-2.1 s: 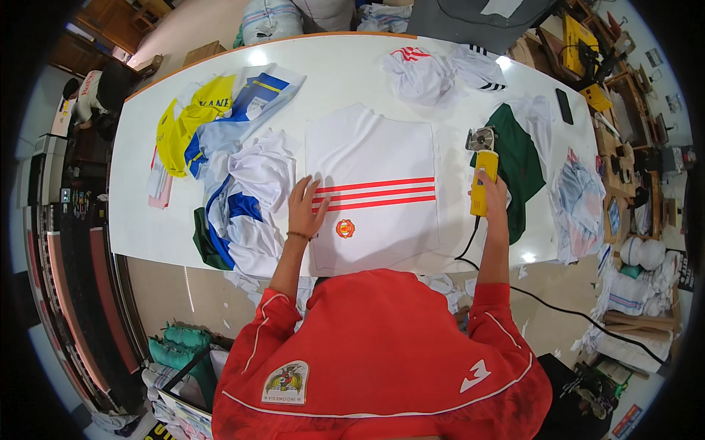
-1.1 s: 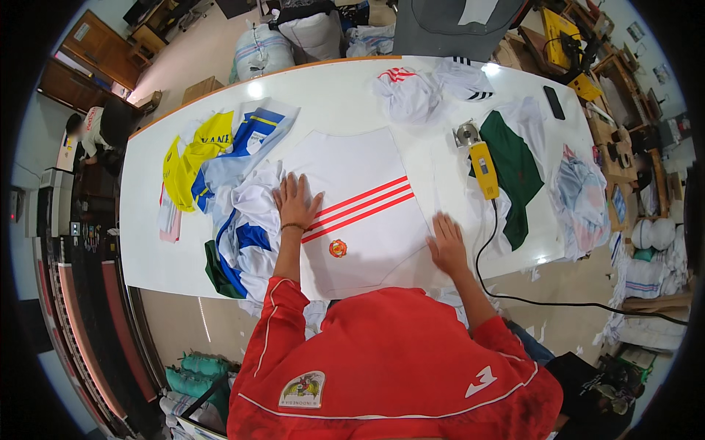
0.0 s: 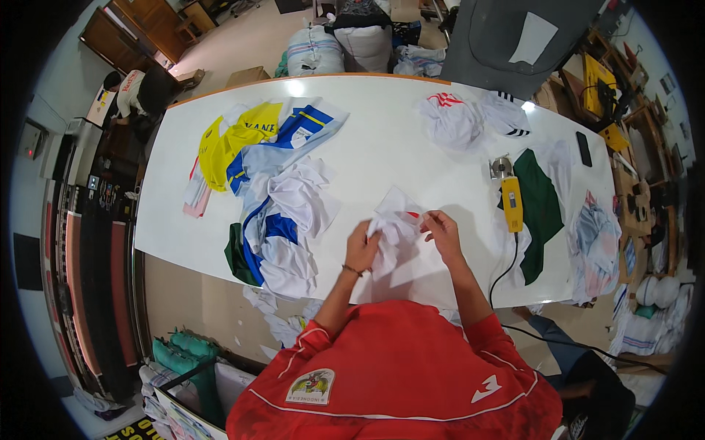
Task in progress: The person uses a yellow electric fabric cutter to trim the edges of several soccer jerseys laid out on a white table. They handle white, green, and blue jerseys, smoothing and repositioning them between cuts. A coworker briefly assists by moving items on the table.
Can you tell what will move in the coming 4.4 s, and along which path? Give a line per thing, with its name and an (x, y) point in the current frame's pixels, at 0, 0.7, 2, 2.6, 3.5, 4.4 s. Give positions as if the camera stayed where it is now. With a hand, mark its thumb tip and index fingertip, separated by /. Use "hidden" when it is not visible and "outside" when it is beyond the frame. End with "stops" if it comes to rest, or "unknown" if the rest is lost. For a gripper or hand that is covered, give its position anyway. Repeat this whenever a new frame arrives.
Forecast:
white panel with red stripes and crest: (395, 233) (349, 125) hidden (360, 150) stops
white panel with red stripes and number 7: (451, 120) (451, 120) (422, 193) (400, 208) (411, 119) (408, 210)
left hand: (379, 233)/(378, 223) (362, 167)/(346, 152) (358, 119)/(361, 109) (398, 151)/(394, 143) (257, 69)/(253, 49) (390, 280)/(400, 259)
right hand: (424, 217)/(421, 217) (431, 160)/(436, 146) (540, 178)/(540, 165) (440, 194)/(440, 191) (582, 103)/(569, 90) (457, 239)/(459, 225)

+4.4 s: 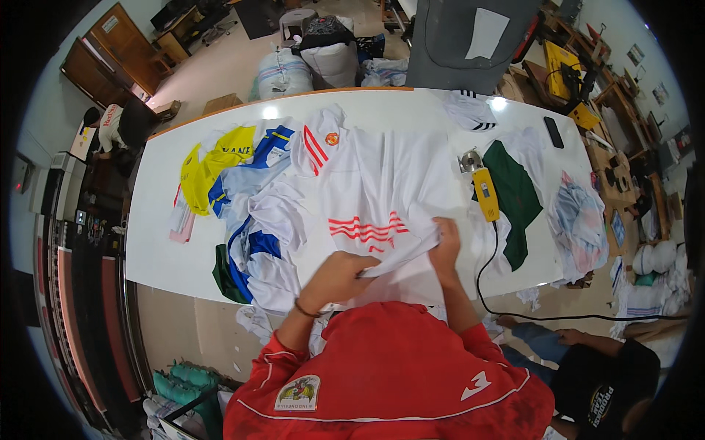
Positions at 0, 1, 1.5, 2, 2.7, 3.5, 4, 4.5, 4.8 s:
yellow electric fabric cutter: (483, 188) (483, 188) (483, 188) (482, 179) (469, 226) (469, 271) (450, 313) (449, 298) (448, 282)
white panel with red stripes and number 7: (380, 211) (374, 109) (364, 177) (365, 185) (357, 189) (375, 214) stops
left hand: (372, 281)/(379, 259) (241, 125)/(252, 92) (313, 252)/(317, 237) (329, 239)/(323, 230) (341, 261)/(319, 235) (365, 279)/(348, 246) (357, 295)/(343, 268) stops
right hand: (435, 236)/(435, 221) (526, 114)/(522, 89) (475, 215)/(467, 191) (476, 194)/(488, 188) (461, 236)/(472, 230) (461, 294)/(478, 278) (441, 333)/(464, 314) (444, 317)/(464, 300) (445, 304)/(465, 285)

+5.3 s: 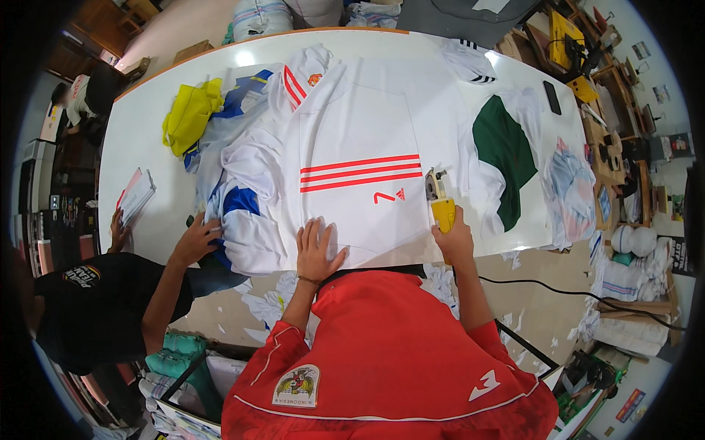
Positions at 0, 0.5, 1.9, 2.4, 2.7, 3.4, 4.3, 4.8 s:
yellow electric fabric cutter: (441, 205) (435, 164) (435, 89) (463, 209) (461, 239) (463, 148) (479, 140) (479, 140)
white panel with red stripes and number 7: (360, 167) (360, 167) (360, 167) (345, 168) (337, 170) (337, 172) (390, 179) (396, 64)
left hand: (344, 249)/(330, 225) (344, 250)/(331, 227) (344, 242)/(332, 231) (299, 224)/(294, 218) (327, 203)/(322, 197) (369, 221)/(368, 216) (317, 173)/(313, 151) (226, 102)/(225, 60)
right hand: (435, 228)/(455, 207) (432, 185)/(449, 167) (429, 99)/(437, 93) (455, 220)/(470, 208) (453, 251)/(468, 236) (457, 150)/(463, 150) (490, 135)/(486, 125) (551, 112)/(550, 86)

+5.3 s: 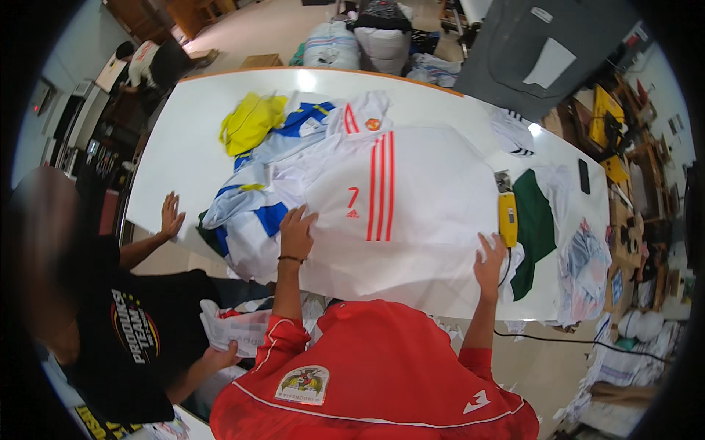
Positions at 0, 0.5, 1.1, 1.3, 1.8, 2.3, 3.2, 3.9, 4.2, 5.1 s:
yellow electric fabric cutter: (507, 212) (507, 212) (507, 212) (507, 212) (507, 212) (504, 201) (496, 241) (491, 311) (469, 329) (478, 327)
white panel with red stripes and number 7: (391, 196) (384, 190) (384, 190) (384, 190) (384, 190) (387, 193) (385, 194) (393, 230) (394, 230) (388, 233)
yellow and blue jersey fabric: (270, 123) (270, 123) (245, 127) (228, 124) (208, 159) (205, 169) stops
left hand: (305, 229)/(317, 214) (285, 156)/(279, 148) (182, 98)/(178, 99) (146, 83)/(140, 84) (212, 126)/(207, 120) (350, 249)/(346, 234) (335, 244)/(320, 228) (332, 268)/(322, 248) (329, 258)/(322, 235) (318, 263)/(309, 238)
right hand: (481, 254)/(481, 235) (451, 248)/(468, 231) (457, 259)/(470, 245) (457, 258)/(471, 244) (458, 254)/(470, 242) (498, 214)/(512, 209) (482, 249)/(491, 244) (468, 322)/(483, 317) (449, 346)/(469, 336) (447, 341)/(469, 334)

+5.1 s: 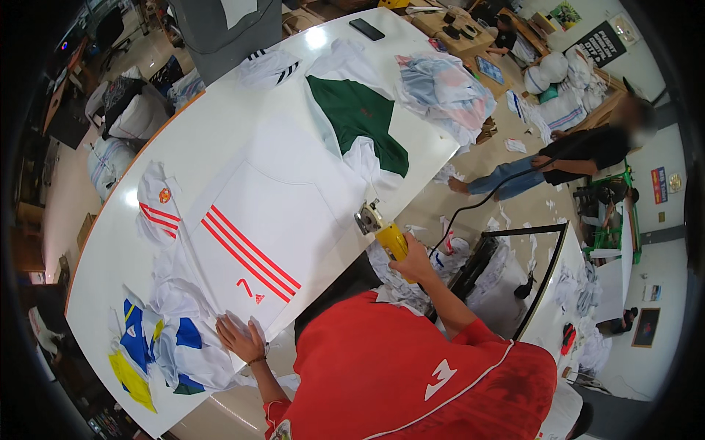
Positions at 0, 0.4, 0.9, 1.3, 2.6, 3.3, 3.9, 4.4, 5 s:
yellow electric fabric cutter: (388, 235) (386, 253) (385, 253) (384, 254) (382, 239) (372, 232) (359, 218) (344, 195) (353, 172)
right hand: (391, 262)/(401, 237) (398, 276)/(403, 250) (398, 275)/(398, 238) (395, 279)/(397, 241) (393, 256)/(394, 225) (386, 247)/(384, 214) (371, 235)/(373, 203) (356, 214)/(361, 184) (373, 185)/(359, 156)

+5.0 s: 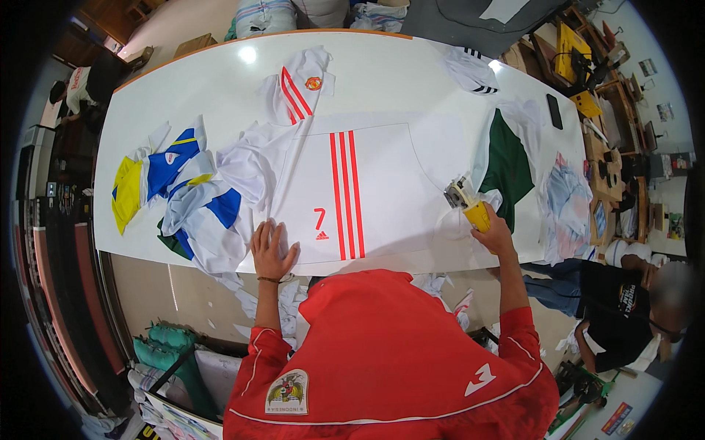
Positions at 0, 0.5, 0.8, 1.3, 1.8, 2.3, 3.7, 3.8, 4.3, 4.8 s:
yellow electric fabric cutter: (473, 210) (467, 204) (460, 197) (446, 180) (431, 146) (443, 146) (446, 276) (445, 279) (437, 290) (437, 272)
white panel with red stripes and number 7: (351, 195) (351, 195) (351, 195) (351, 195) (351, 195) (350, 194) (369, 173) stops
right hand: (473, 230)/(483, 201) (471, 225)/(478, 193) (464, 219)/(471, 188) (447, 203)/(457, 173) (428, 167)/(442, 146) (437, 164)/(453, 154) (434, 294)/(450, 284) (431, 295)/(447, 286) (427, 307)/(446, 298) (428, 289)/(448, 281)

